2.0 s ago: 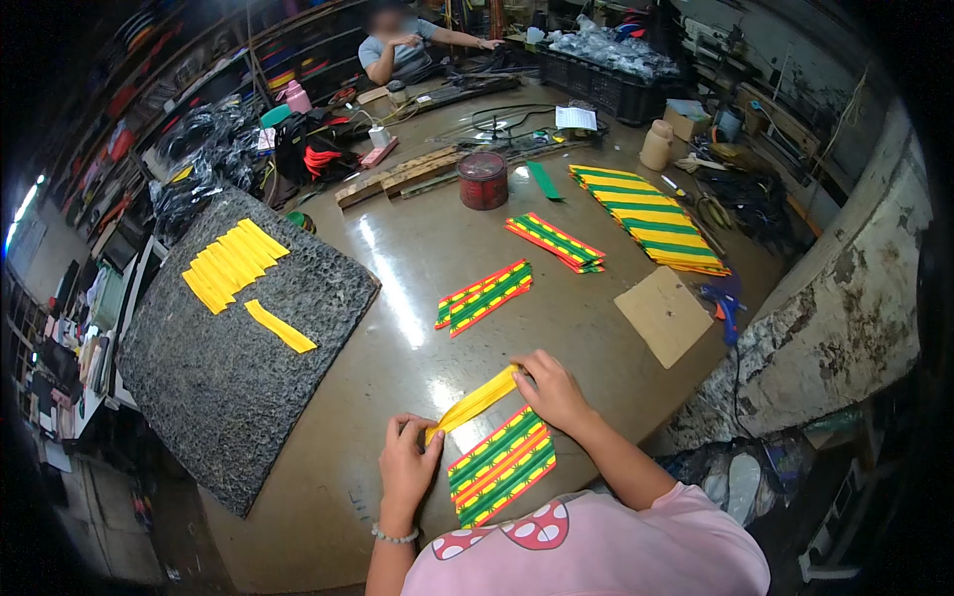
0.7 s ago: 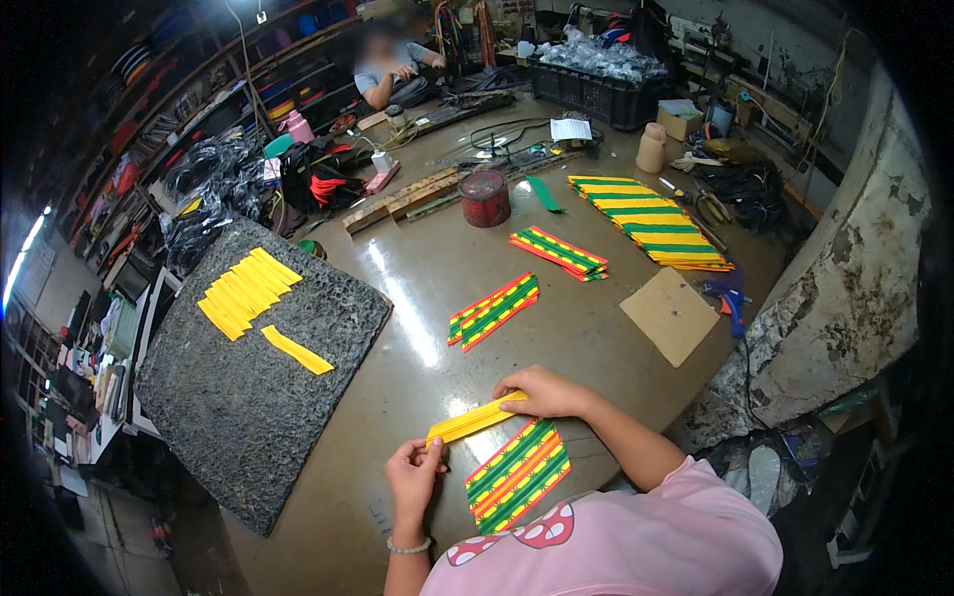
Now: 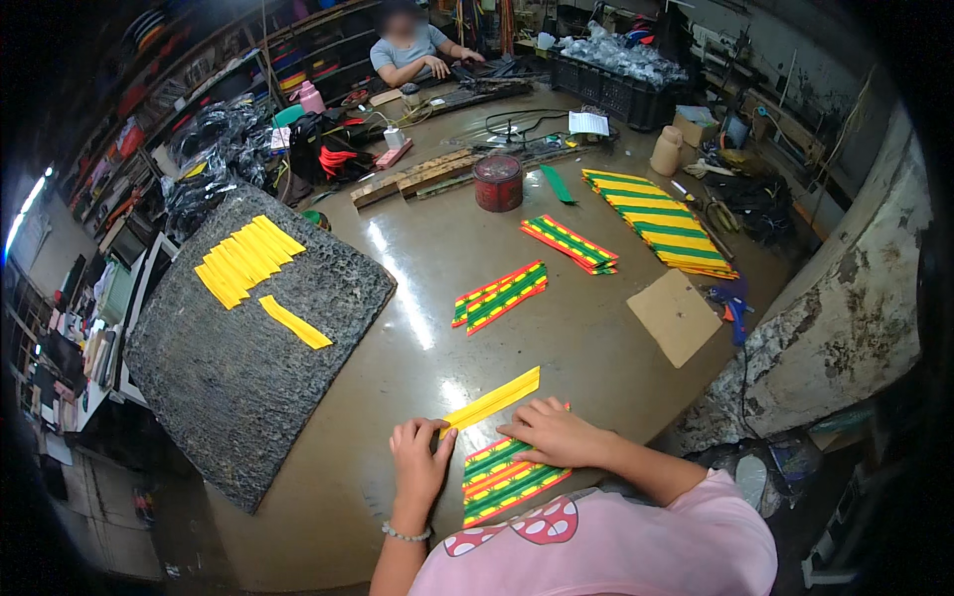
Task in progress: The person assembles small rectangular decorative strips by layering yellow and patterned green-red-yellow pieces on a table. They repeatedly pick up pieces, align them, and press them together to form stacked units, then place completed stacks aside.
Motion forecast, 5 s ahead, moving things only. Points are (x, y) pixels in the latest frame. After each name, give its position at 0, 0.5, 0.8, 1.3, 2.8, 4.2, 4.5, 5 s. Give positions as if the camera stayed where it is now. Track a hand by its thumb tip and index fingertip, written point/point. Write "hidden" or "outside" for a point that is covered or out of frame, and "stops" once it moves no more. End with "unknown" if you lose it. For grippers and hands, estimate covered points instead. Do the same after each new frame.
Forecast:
yellow strip: (492, 401) (503, 407) (501, 407) (499, 409) (498, 409) (480, 419) (483, 418) (498, 410)
panel of joined patterned strips: (510, 480) (503, 474) (495, 473) (490, 469) (496, 460) (496, 457) (500, 455) (510, 449)
left hand: (454, 434)/(443, 429) (458, 436)/(449, 429) (451, 438)/(443, 430) (457, 446)/(447, 441) (457, 444)/(457, 430) (459, 443)/(457, 433) (467, 447)/(466, 430) (488, 460)/(482, 433)
right hand: (514, 460)/(501, 431) (498, 450)/(503, 441) (486, 449)/(489, 440) (487, 446)/(491, 438) (496, 433)/(503, 427) (488, 428)/(503, 422) (488, 430)/(501, 422) (510, 417)/(526, 412)

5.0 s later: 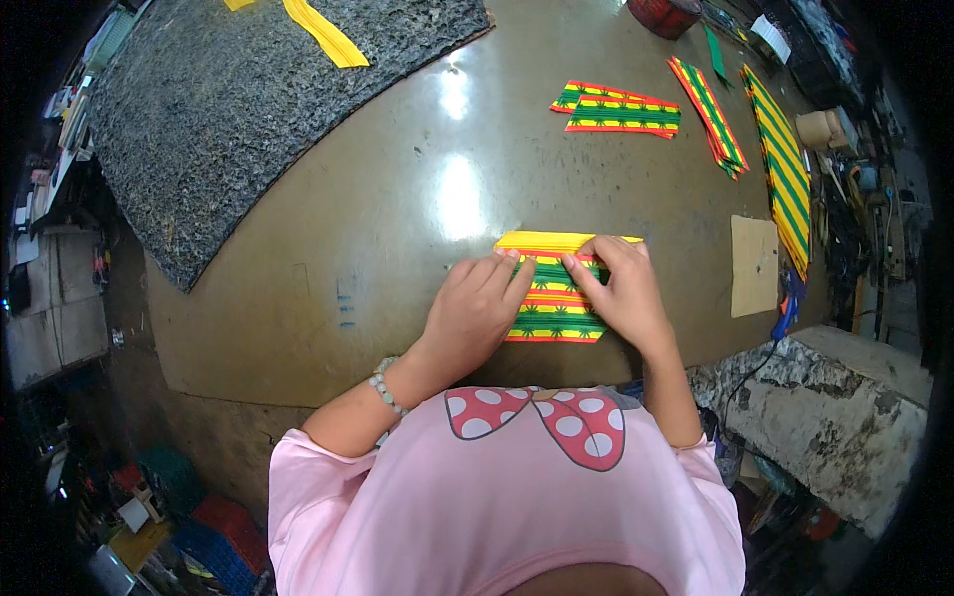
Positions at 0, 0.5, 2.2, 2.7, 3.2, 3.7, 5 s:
yellow strip: (558, 241) (556, 240) (543, 247) (555, 238) (557, 236) (563, 213) (510, 265)
panel of joined patterned strips: (549, 298) (547, 297) (548, 305) (515, 289) (516, 287) (560, 280) (541, 205)
left hand: (513, 297)/(526, 261) (515, 297)/(529, 258) (533, 296)/(551, 258) (572, 293)/(584, 259) (576, 293)/(600, 256) (569, 281)/(573, 246) (466, 273)/(471, 260)
right hand: (568, 259)/(585, 262) (565, 253)/(583, 258) (593, 265)/(602, 263) (615, 256)/(625, 265) (631, 255)/(644, 259) (596, 247)/(594, 208) (546, 251)/(537, 224)

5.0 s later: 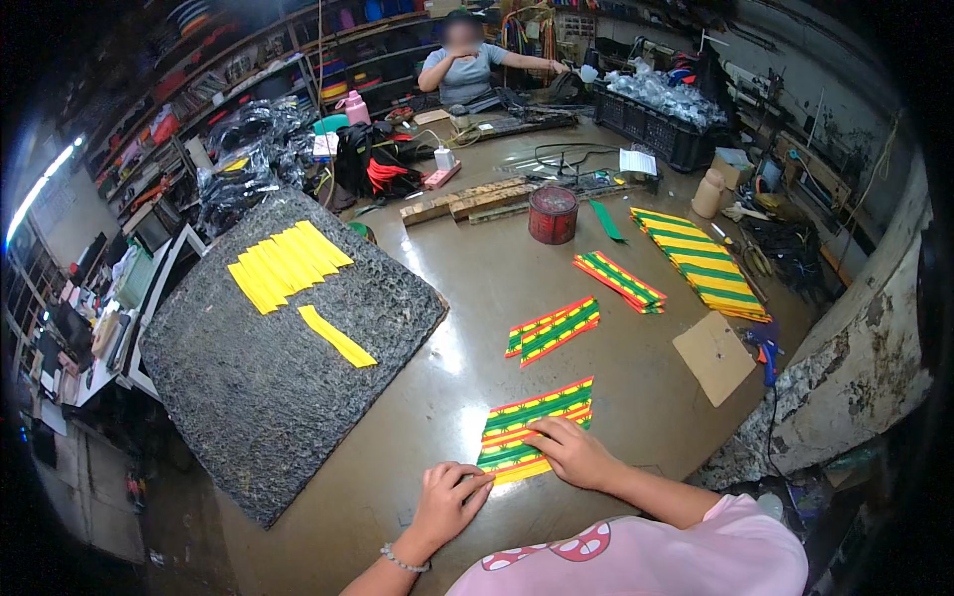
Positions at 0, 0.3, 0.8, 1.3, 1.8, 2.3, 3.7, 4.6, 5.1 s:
yellow strip: (522, 472) (521, 476) (519, 474) (538, 461) (531, 461) (540, 459) (522, 473) stops
green-red-yellow patterned strip: (559, 332) (559, 332) (559, 332) (551, 334) (553, 347) (660, 270) (694, 426) (542, 494) (532, 495)
green-red-yellow patterned strip: (531, 328) (531, 328) (531, 328) (531, 328) (540, 327) (654, 340) (610, 278) (525, 318) (525, 318)
left hand: (490, 489)/(490, 479) (486, 487)/(482, 478) (482, 485)/(475, 477) (487, 478)/(487, 465) (480, 476)/(480, 464) (491, 477)/(490, 464) (591, 291)/(588, 287) (471, 496)/(466, 492) (492, 500)/(484, 508)
right hand: (545, 452)/(529, 437) (548, 456)/(532, 441) (546, 452)/(532, 439) (548, 342)/(533, 323) (559, 348)/(556, 343) (658, 288)/(656, 265) (699, 378)/(691, 373) (513, 489)/(528, 482) (505, 491)/(520, 485)

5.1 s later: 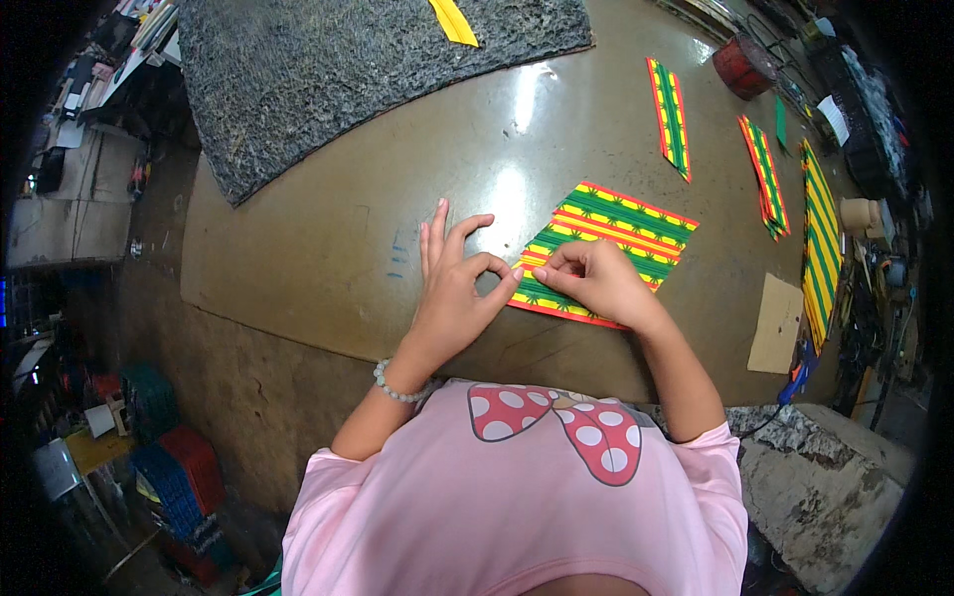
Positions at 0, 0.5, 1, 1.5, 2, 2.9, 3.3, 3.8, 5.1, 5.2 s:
green-red-yellow patterned strip: (563, 301) (557, 302) (560, 302) (554, 302) (549, 296) (566, 291) (564, 294) (565, 296) (588, 304) (589, 303)
left hand: (513, 277)/(498, 279) (511, 276)/(492, 283) (509, 272)/(492, 276) (510, 308)/(526, 270) (502, 302)/(520, 270) (512, 307)/(523, 267) (520, 312)/(533, 271) (526, 312)/(537, 274) (567, 325)/(579, 282) (566, 324)/(580, 282)
right hand: (534, 274)/(550, 279) (535, 276)/(558, 282) (536, 276)/(556, 282) (524, 274)/(545, 275) (521, 273)/(537, 272) (597, 279)/(610, 287) (598, 279)/(612, 287) (595, 283)/(610, 288) (621, 294)/(632, 299) (619, 294)/(632, 300)

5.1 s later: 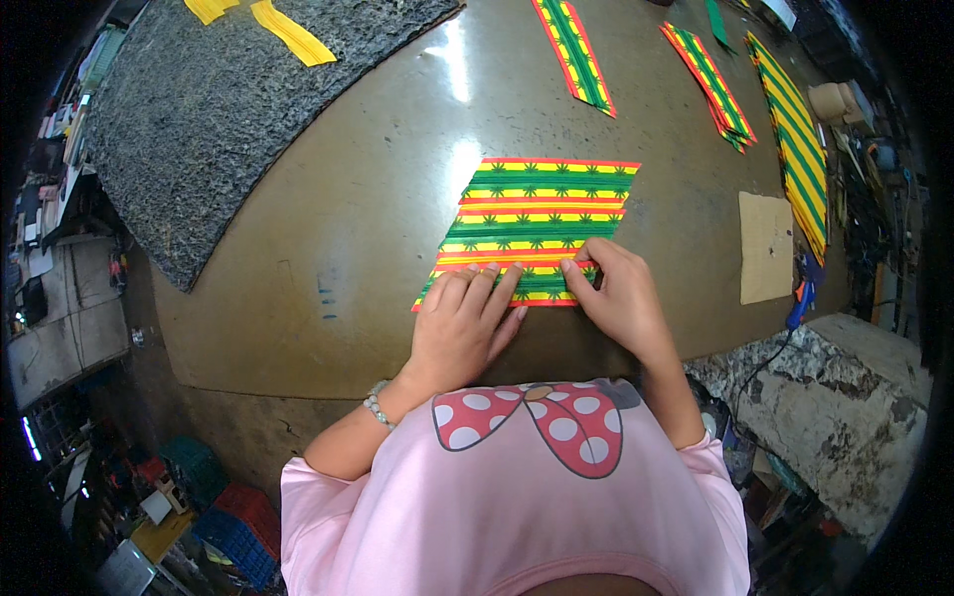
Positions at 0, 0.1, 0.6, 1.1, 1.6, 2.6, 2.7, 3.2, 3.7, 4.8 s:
panel of joined patterned strips: (540, 206) (540, 206) (540, 206) (540, 206) (540, 206) (471, 281) (513, 311) (487, 292) (492, 282) (504, 308)
green-red-yellow patterned strip: (534, 285) (535, 283) (535, 280) (504, 281) (503, 280) hidden hidden hidden hidden hidden
yellow strip: hidden hidden hidden hidden hidden hidden hidden hidden outside (538, 164)
left hand: (518, 313)/(515, 266) (517, 312)/(517, 266) (518, 306)/(517, 265) (542, 305)/(552, 266) (544, 305)/(551, 265) (538, 330)/(554, 282) (488, 302)/(501, 262) outside outside (467, 153)/(462, 151)
right hand: (569, 264)/(585, 265) (567, 264)/(585, 265) (564, 254)/(587, 258) (594, 259)/(604, 265) (589, 254)/(603, 261) (539, 230)/(532, 200) (539, 261)/(548, 224) (528, 278)/(536, 244) (522, 286)/(521, 242) (585, 179)/(579, 178)

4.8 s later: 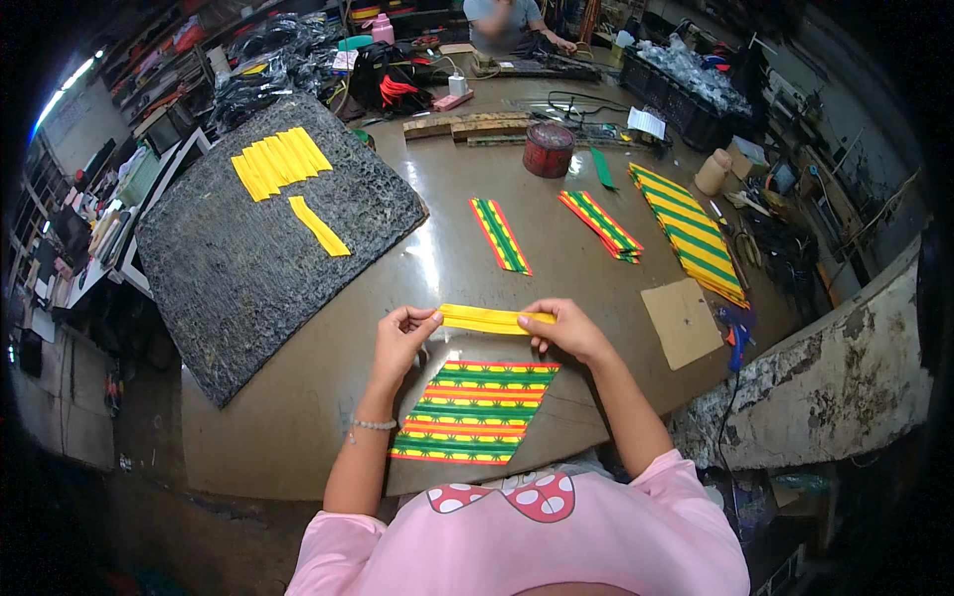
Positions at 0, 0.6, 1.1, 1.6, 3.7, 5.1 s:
panel of joined patterned strips: (474, 410) (474, 410) (474, 410) (474, 410) (487, 422) (493, 409)
yellow strip: (486, 319) (480, 327) (567, 322) (493, 339) (513, 334) (513, 334)
left hand: (438, 317)/(435, 317) (428, 335)/(426, 325) (511, 416)/(526, 390) (461, 336)/(457, 323) (483, 374)/(479, 371) (490, 388)/(491, 378)
right hand: (518, 321)/(517, 324) (518, 322)/(520, 317) (552, 264)/(542, 254) (458, 336)/(443, 321) (502, 383)/(503, 373) (525, 391)/(520, 384)

